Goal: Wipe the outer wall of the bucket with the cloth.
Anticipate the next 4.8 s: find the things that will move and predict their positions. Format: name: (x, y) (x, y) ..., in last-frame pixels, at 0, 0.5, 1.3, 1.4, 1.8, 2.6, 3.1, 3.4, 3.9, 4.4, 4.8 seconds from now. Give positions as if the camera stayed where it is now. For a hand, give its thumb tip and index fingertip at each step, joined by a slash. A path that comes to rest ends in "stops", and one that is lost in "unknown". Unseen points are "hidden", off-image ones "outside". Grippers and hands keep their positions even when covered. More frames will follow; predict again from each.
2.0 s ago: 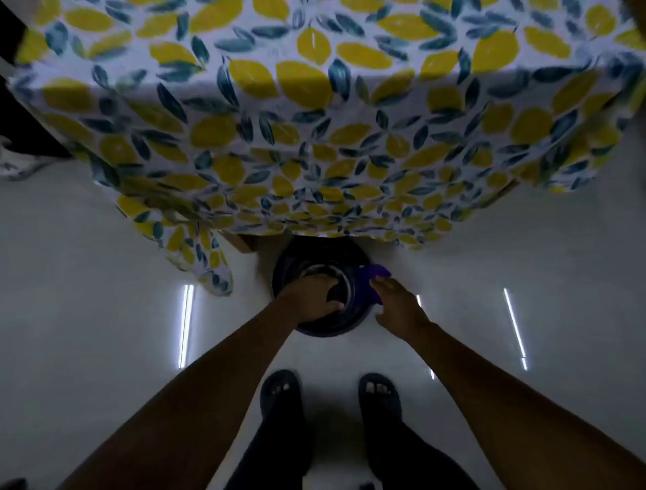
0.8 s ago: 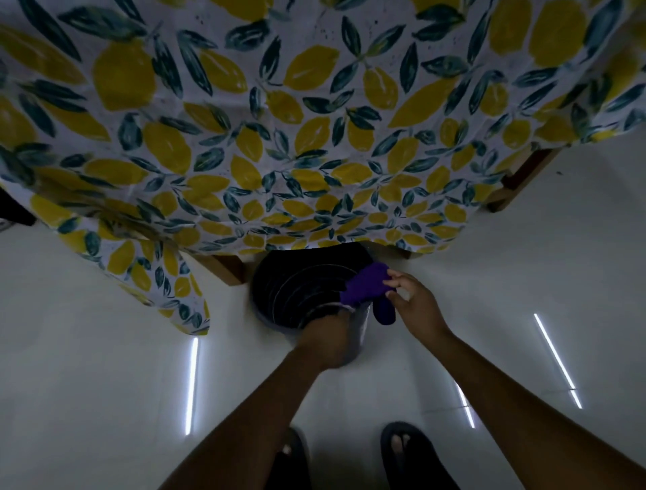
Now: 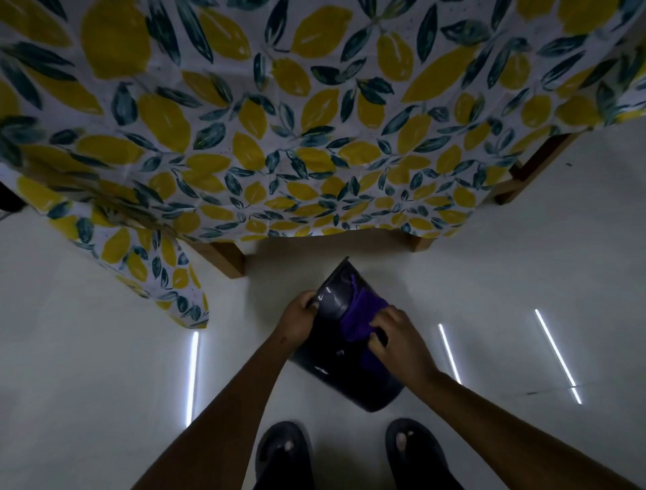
black plastic bucket: (345, 343) (343, 337) (339, 341) (339, 341) (339, 340) (340, 342) (341, 339) (337, 336) (332, 339) (330, 340) (342, 340)
purple cloth: (363, 313) (370, 307) (369, 324) (367, 330) (375, 324) (353, 310) (362, 309) (365, 329) (361, 332) (360, 332) (346, 317)
left hand: (318, 300)/(324, 299) (325, 308)/(314, 296) (314, 318)/(306, 299) (314, 320)/(308, 300) (312, 322)/(306, 301) (306, 332)/(300, 309) (320, 302)/(315, 306) (312, 305)/(303, 303) (304, 313)/(295, 309) (300, 322)/(288, 312) (313, 302)/(308, 309)
right hand: (372, 337)/(372, 330) (384, 314)/(383, 293) (361, 344)/(364, 319) (358, 356)/(358, 330) (365, 338)/(370, 312) (343, 328)/(345, 301) (354, 323)/(357, 298) (352, 349)/(355, 319) (346, 356)/(347, 326) (346, 356)/(348, 327) (334, 345)/(331, 314)

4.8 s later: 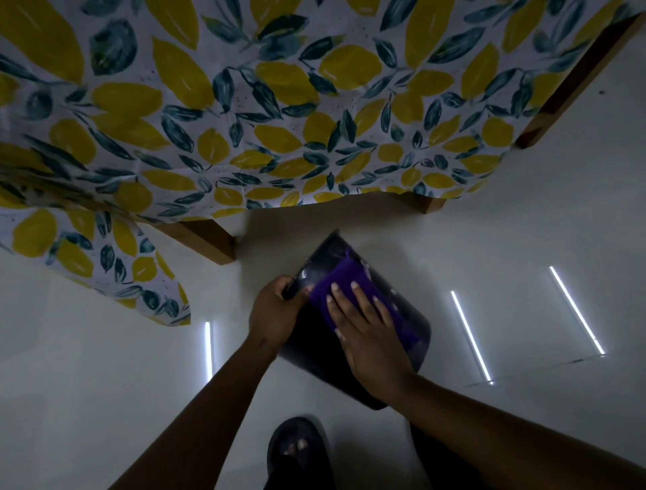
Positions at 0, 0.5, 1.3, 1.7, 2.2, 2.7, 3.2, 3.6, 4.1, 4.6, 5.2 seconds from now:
black plastic bucket: (350, 325) (350, 318) (345, 318) (340, 323) (339, 328) (341, 329) (347, 320) (341, 328) (346, 323) (344, 323) (338, 332)
purple cloth: (353, 296) (366, 301) (360, 291) (381, 312) (376, 312) (381, 314) (363, 296) (382, 314) (372, 306) (392, 314) (367, 302)
left hand: (310, 283)/(305, 292) (303, 291)/(299, 299) (303, 295)/(298, 281) (305, 294)/(295, 287) (297, 303)/(290, 297) (297, 308)/(288, 302) (320, 300)/(309, 285) (306, 306)/(302, 296) (306, 309)/(300, 297) (308, 316)/(300, 298) (305, 327)/(288, 304)
right hand: (341, 332)/(334, 295) (355, 336)/(347, 302) (351, 323)/(341, 289) (374, 348)/(364, 312) (370, 345)/(359, 311) (373, 339)/(368, 305) (350, 324)/(345, 290) (368, 334)/(366, 298) (358, 327)/(355, 292) (377, 335)/(376, 299) (353, 330)/(346, 299)

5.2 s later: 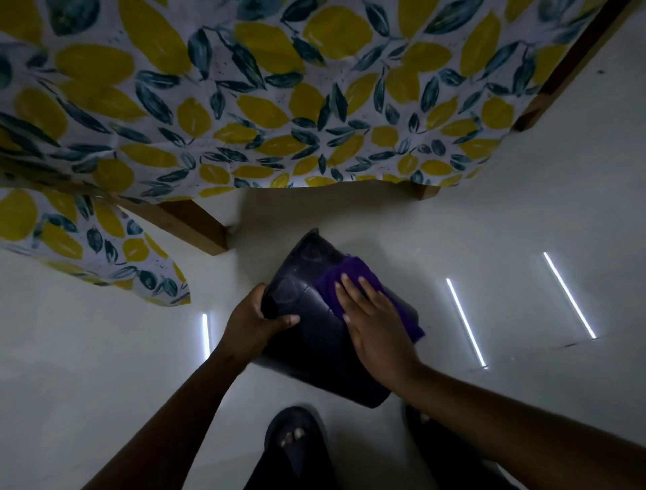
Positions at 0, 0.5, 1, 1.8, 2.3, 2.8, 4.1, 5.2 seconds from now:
purple cloth: (361, 290) (364, 285) (358, 280) (351, 272) (354, 273) (358, 273) (354, 274) (376, 305)
left hand: (299, 316)/(281, 293) (302, 310)/(285, 288) (301, 320)/(287, 295) (309, 290)/(295, 281) (306, 299)/(295, 285) (306, 303)/(294, 288) (303, 284)/(292, 282) (310, 264)/(296, 275)
right hand: (348, 318)/(341, 287) (356, 306)/(349, 277) (347, 298)/(340, 267) (341, 291)/(336, 261) (342, 290)/(338, 258) (344, 286)/(340, 254) (345, 294)/(333, 267) (369, 341)/(356, 301)

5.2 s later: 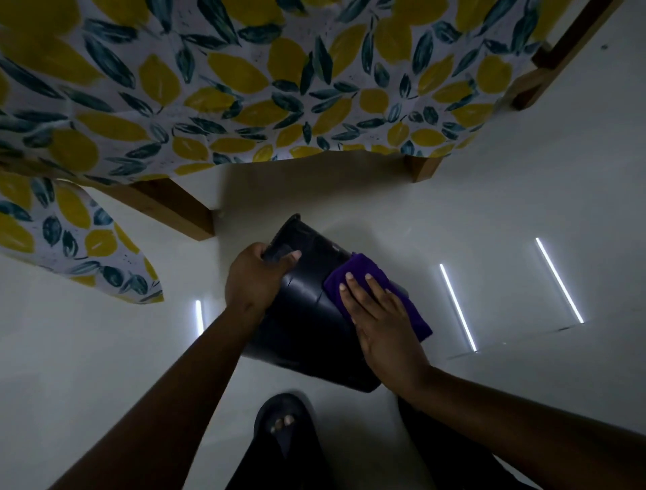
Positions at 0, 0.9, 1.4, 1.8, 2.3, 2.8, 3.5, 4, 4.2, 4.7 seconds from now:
black plastic bucket: (321, 310) (332, 291) (329, 293) (325, 291) (327, 302) (325, 306) (320, 317) (334, 295) (332, 292) (331, 288)
purple cloth: (366, 290) (350, 252) (346, 252) (370, 282) (329, 255) (345, 268) (332, 252) (357, 273) (366, 281) (365, 260)
left hand: (296, 247)/(281, 259) (288, 273)/(271, 261) (285, 278)/(272, 269) (288, 278)/(272, 251) (287, 274)/(266, 262) (286, 281)/(263, 266) (285, 287)/(271, 272) (302, 282)/(286, 241) (298, 280)/(279, 246) (296, 286)/(273, 259)
right hand: (359, 327)/(345, 286) (347, 278)/(330, 240) (339, 280)/(322, 241) (362, 326)/(348, 277) (320, 279)/(304, 239) (338, 296)/(315, 259) (329, 272)/(311, 235) (350, 316)/(330, 274) (365, 328)/(339, 286) (353, 287)/(345, 242)

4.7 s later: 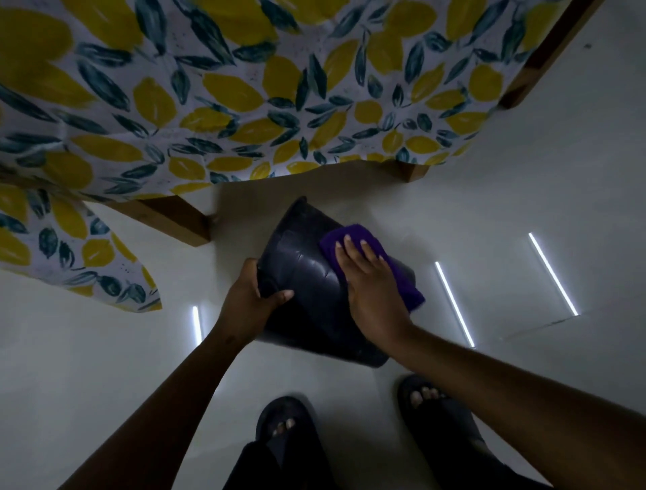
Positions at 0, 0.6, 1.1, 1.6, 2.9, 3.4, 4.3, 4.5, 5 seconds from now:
black plastic bucket: (329, 289) (322, 292) (324, 294) (330, 295) (327, 298) (326, 305) (320, 279) (318, 278) (313, 293)
purple cloth: (362, 260) (373, 272) (364, 261) (360, 271) (341, 257) (354, 275) (331, 244) (353, 262) (328, 244)
left hand: (295, 287)/(271, 261) (285, 301)/(266, 275) (285, 312)/(264, 287) (309, 292)/(276, 250) (300, 314)/(266, 280) (291, 253)/(283, 260) (270, 279)/(261, 273) (272, 287)/(260, 280) (277, 314)/(251, 273)
right hand: (351, 287)/(342, 243) (359, 304)/(350, 257) (352, 285)/(341, 241) (351, 311)/(334, 267) (336, 284)/(311, 246) (348, 314)/(330, 272) (328, 274)/(300, 235) (346, 304)/(321, 259) (320, 267)/(296, 236)

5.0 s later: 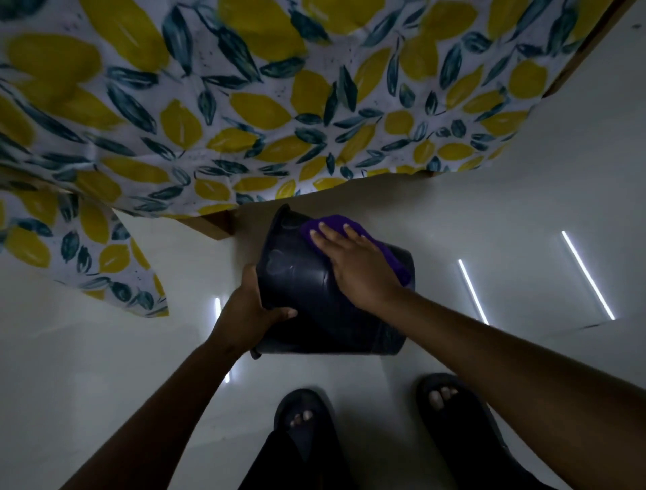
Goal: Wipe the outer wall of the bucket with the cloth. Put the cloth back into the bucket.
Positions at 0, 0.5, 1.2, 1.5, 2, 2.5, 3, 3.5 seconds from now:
black plastic bucket: (331, 289) (330, 296) (332, 281) (339, 279) (290, 257) (307, 252) (321, 270) (327, 271)
purple cloth: (347, 240) (327, 247) (339, 243) (339, 238) (373, 213) (361, 196) (406, 244) (396, 255)
left hand: (296, 309)/(270, 268) (291, 328)/(267, 292) (297, 316)/(270, 285) (306, 307)/(278, 274) (339, 293)/(334, 259) (337, 325)/(367, 289) (375, 353)/(362, 320) (247, 291)/(226, 269)
right hand: (339, 263)/(315, 232) (327, 275)/(297, 244) (334, 251)/(336, 220) (334, 261)/(331, 228) (378, 206)/(381, 198) (380, 212)/(381, 207) (357, 275)/(379, 263) (403, 259)/(423, 230)

